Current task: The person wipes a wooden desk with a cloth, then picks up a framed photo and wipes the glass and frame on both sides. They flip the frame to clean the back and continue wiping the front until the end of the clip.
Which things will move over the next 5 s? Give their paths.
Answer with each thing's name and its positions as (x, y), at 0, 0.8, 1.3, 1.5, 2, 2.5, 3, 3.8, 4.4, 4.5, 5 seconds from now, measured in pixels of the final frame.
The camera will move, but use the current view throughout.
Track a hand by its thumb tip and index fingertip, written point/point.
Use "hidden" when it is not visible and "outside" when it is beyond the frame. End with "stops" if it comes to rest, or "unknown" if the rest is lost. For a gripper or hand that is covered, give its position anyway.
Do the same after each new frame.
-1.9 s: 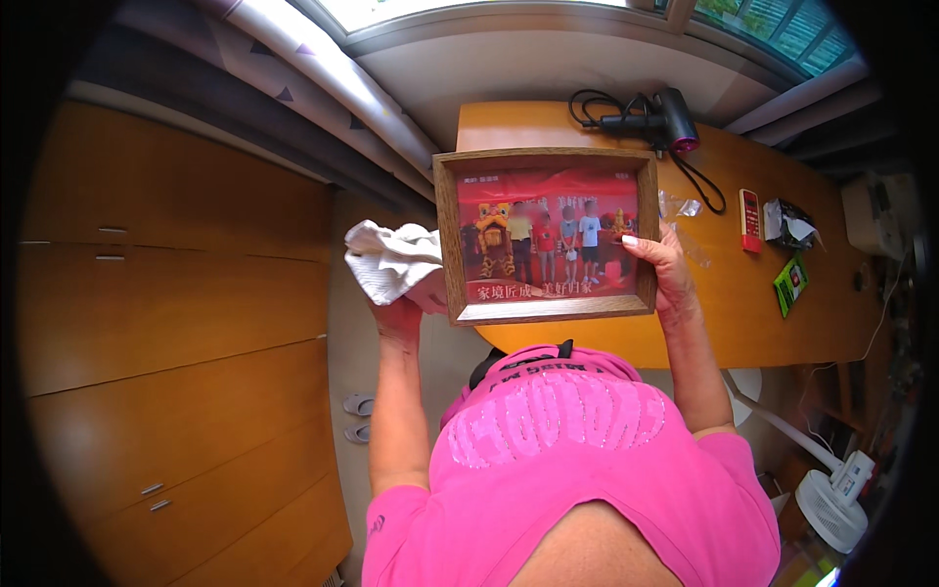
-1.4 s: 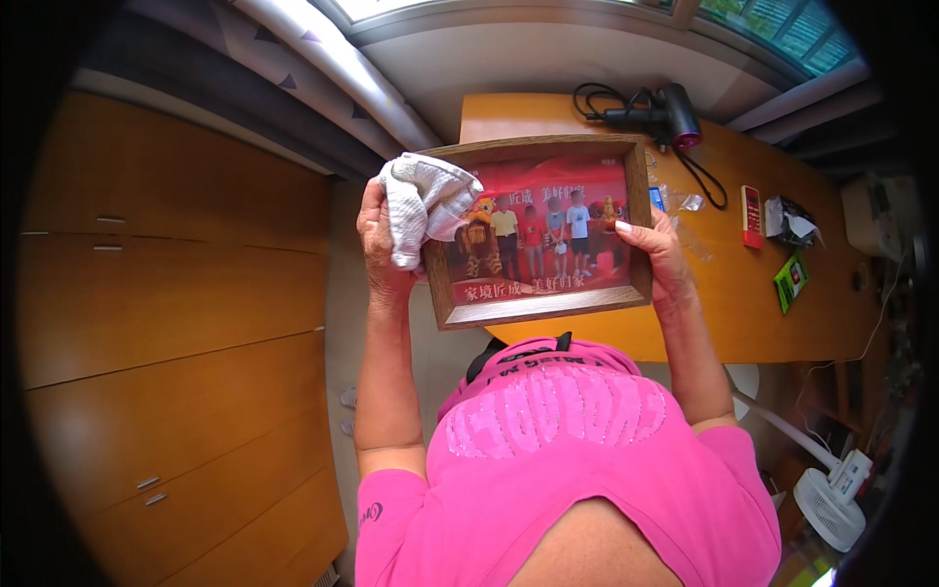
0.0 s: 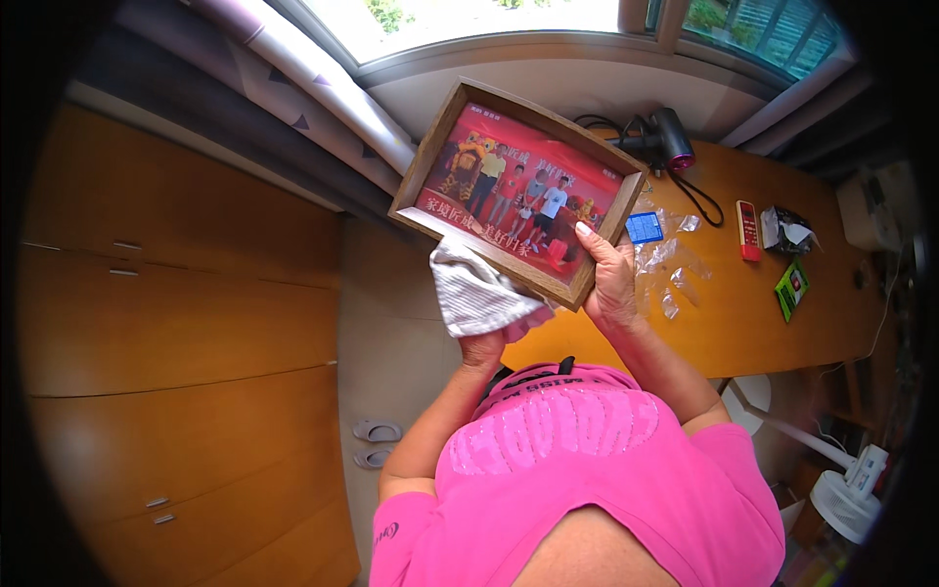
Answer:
wooden photo frame: (518, 191) (523, 193) (533, 217) (531, 223) (554, 198) (552, 201) (543, 213) (536, 224) (535, 223) (542, 208) (530, 228)
white cleaning cloth: (480, 293) (434, 285) (378, 243) (416, 223) (443, 317) (423, 301) (397, 281) (391, 235) (435, 262) (443, 288) (441, 247)
left hand: (496, 289)/(473, 267) (436, 275)/(413, 259) (384, 228)/(364, 213) (423, 211)/(411, 186) (444, 297)/(442, 297) (411, 279)/(416, 264) (361, 261)/(374, 250) (363, 219)/(379, 203) (428, 243)/(431, 245) (437, 265)/(436, 268) (422, 226)/(429, 224)
right hand: (583, 226)/(587, 202) (589, 221)/(587, 197) (610, 214)/(602, 193) (608, 216)/(599, 197) (618, 212)/(618, 191) (617, 213)/(619, 187) (616, 214)/(610, 194) (613, 214)/(600, 196) (611, 215)/(601, 195) (613, 213)/(608, 190) (580, 249)/(586, 226)

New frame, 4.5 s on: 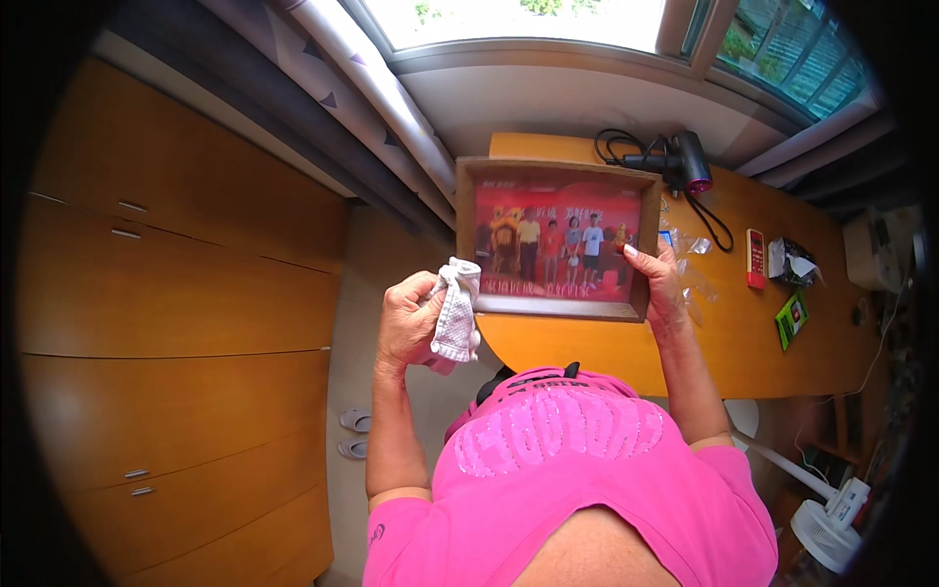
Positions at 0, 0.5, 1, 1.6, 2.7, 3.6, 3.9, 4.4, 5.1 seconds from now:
wooden photo frame: (558, 238) (544, 259) (529, 278) (518, 274) (520, 279) (564, 238) (557, 242) (560, 234) (540, 263)
white cleaning cloth: (455, 313) (456, 280) (466, 284) (475, 360) (453, 348) (448, 289) (478, 282) (494, 305) (517, 261)
left hand: (450, 290)/(448, 292) (438, 259)/(445, 256) (447, 263)/(447, 252) (451, 284)/(487, 294) (461, 298)/(481, 275) (445, 272)/(431, 250) (523, 279)/(521, 260) (544, 332)/(554, 327) (518, 252)/(518, 234)
right hand: (627, 251)/(624, 225) (591, 284)/(599, 262) (597, 305)/(595, 290) (590, 295)/(580, 289) (577, 253)/(559, 236) (604, 234)/(609, 218) (585, 246)/(596, 236) (589, 241)/(599, 229) (559, 269)/(566, 242)

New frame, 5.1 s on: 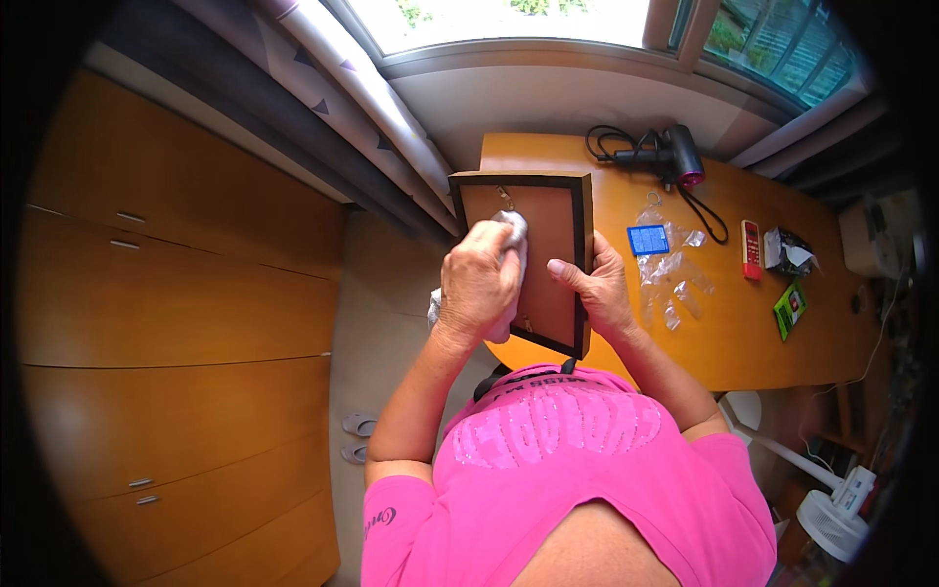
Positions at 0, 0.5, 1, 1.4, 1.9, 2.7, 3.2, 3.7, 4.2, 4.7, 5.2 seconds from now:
wooden photo frame: (533, 258) (531, 261) (527, 238) (558, 212) (576, 216) (554, 260) (554, 250) (567, 227) (567, 216) (575, 200) (583, 196)
white cleaning cloth: (509, 257) (503, 221) (493, 290) (495, 311) (425, 296) (452, 248) (463, 297) (467, 296) (504, 305) (529, 349) (521, 354)
left hand: (509, 247)/(509, 229) (511, 227)/(512, 205) (552, 288)/(553, 278) (559, 320)/(556, 317) (421, 264)/(422, 246) (459, 226)/(464, 210) (472, 279)/(476, 262) (489, 301)/(488, 288) (531, 315)/(532, 300) (531, 325)/(540, 310) (510, 327)/(519, 304)
right hand: (553, 263)/(558, 235) (540, 270)/(543, 236) (562, 240)/(567, 218) (596, 213)/(601, 203) (651, 199)/(628, 194) (604, 240)/(596, 214) (607, 230)/(603, 211) (614, 216)/(620, 202) (610, 214)/(618, 202) (607, 207)/(619, 201) (624, 203)/(617, 195)

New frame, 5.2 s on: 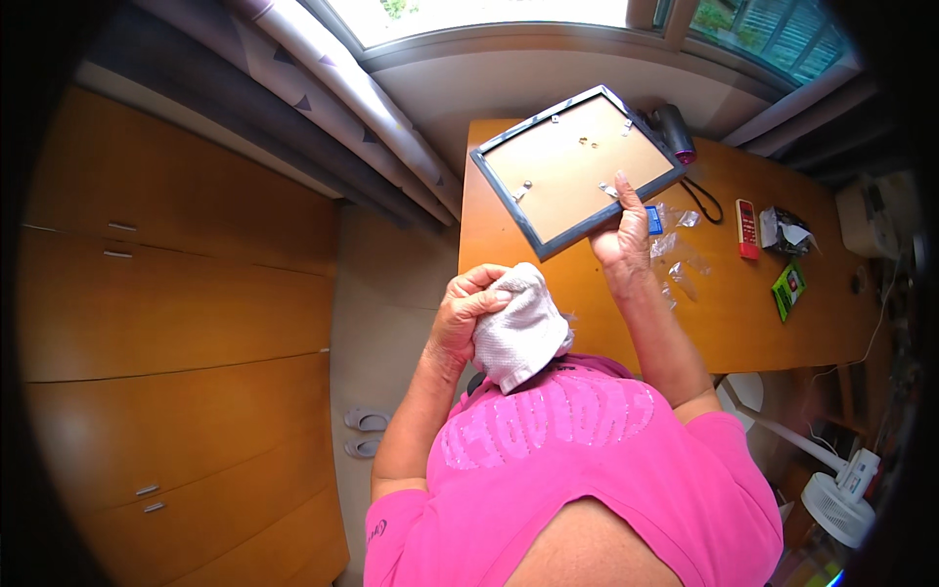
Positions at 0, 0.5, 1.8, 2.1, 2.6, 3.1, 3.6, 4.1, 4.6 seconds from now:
wooden photo frame: (577, 167) (550, 154) (567, 178) (556, 176) (560, 177) (561, 169) (576, 164) (580, 159) (584, 163)
white cleaning cloth: (518, 327) (553, 313) (428, 279) (421, 202) (434, 201) (443, 205) (523, 245) (553, 279) (508, 313)
left hand: (506, 298)/(514, 274) (503, 231)/(551, 237) (407, 258)/(400, 225) (437, 223)/(429, 189) (447, 227)/(444, 195) (454, 221)/(447, 189) (534, 270)/(539, 242) (560, 307)/(572, 282) (487, 290)/(504, 258)
right hand: (620, 172)/(611, 167) (590, 183)/(573, 174) (647, 173)/(626, 165) (641, 176)/(624, 168) (644, 178)/(631, 170) (648, 185)/(631, 172) (654, 185)/(642, 175) (648, 183)/(638, 168) (646, 181)/(641, 166)

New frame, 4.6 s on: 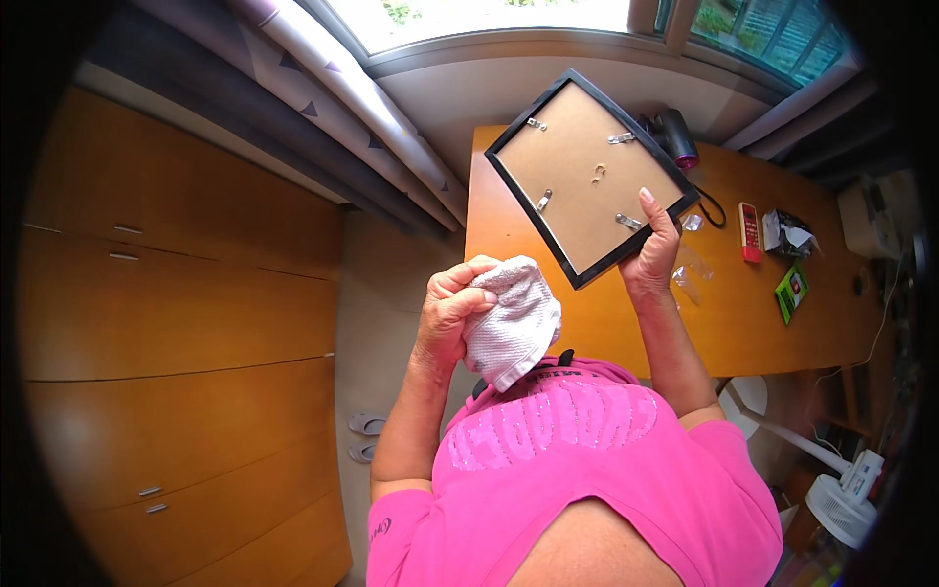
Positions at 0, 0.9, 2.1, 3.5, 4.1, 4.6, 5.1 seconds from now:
wooden photo frame: (585, 175) (573, 186) (580, 181) (542, 164) (536, 234) (560, 252) (629, 181)
white cleaning cloth: (512, 321) (470, 232) (552, 272) (522, 318) (449, 361) (450, 349) (495, 301)
left hand: (492, 300)/(508, 270) (475, 229)/(473, 203) (556, 295)/(568, 275) (532, 256)/(532, 230) (500, 314)/(508, 288) (503, 309)/(507, 284) (444, 253)/(461, 255)
right hand: (645, 192)/(641, 177) (652, 183)/(632, 176) (633, 190)/(632, 176) (630, 202)/(606, 185) (631, 213)/(594, 189) (623, 245)/(606, 220) (684, 194)/(676, 182)

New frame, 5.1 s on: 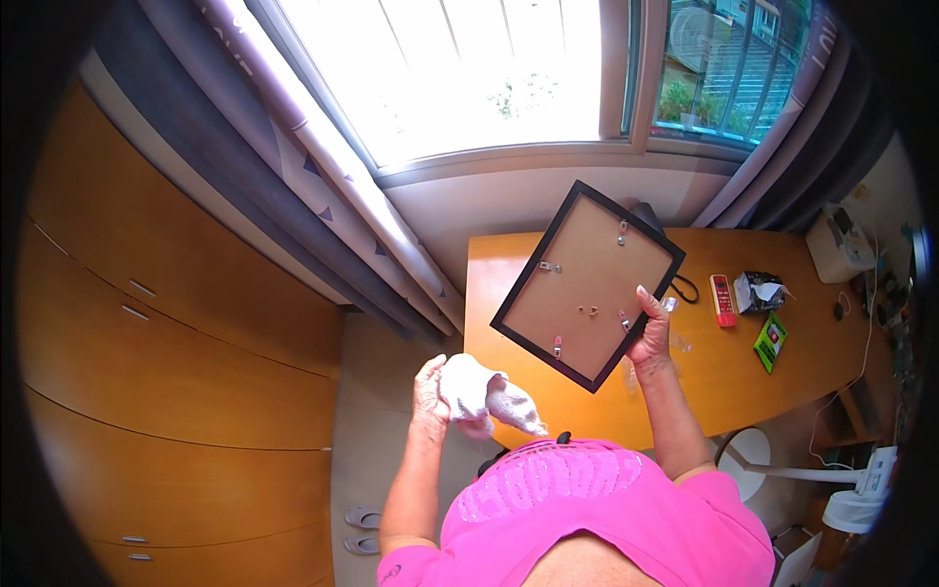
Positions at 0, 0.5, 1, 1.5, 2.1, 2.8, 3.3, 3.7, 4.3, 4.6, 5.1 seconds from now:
wooden photo frame: (590, 285) (588, 287) (602, 290) (587, 293) (601, 291) (604, 290) (611, 288) stops
white cleaning cloth: (486, 396) (507, 388) (519, 390) (514, 395) (507, 388) (508, 385) (492, 395) (480, 373) (460, 363) (462, 386) (487, 346)
left hand: (441, 357)/(455, 358) (481, 375)/(486, 366) (492, 377)/(487, 367) (496, 416)/(477, 404) (480, 372)/(477, 368) (495, 372)/(495, 356) (481, 358)/(494, 357) (475, 363)/(484, 357) (418, 360)/(426, 333) (431, 360)/(425, 344) (487, 353)/(493, 320)
right hand: (638, 288)/(631, 278) (640, 293)/(631, 281) (656, 300)/(639, 287) (641, 299)/(629, 288) (653, 300)/(641, 288) (659, 301)/(644, 285) stops

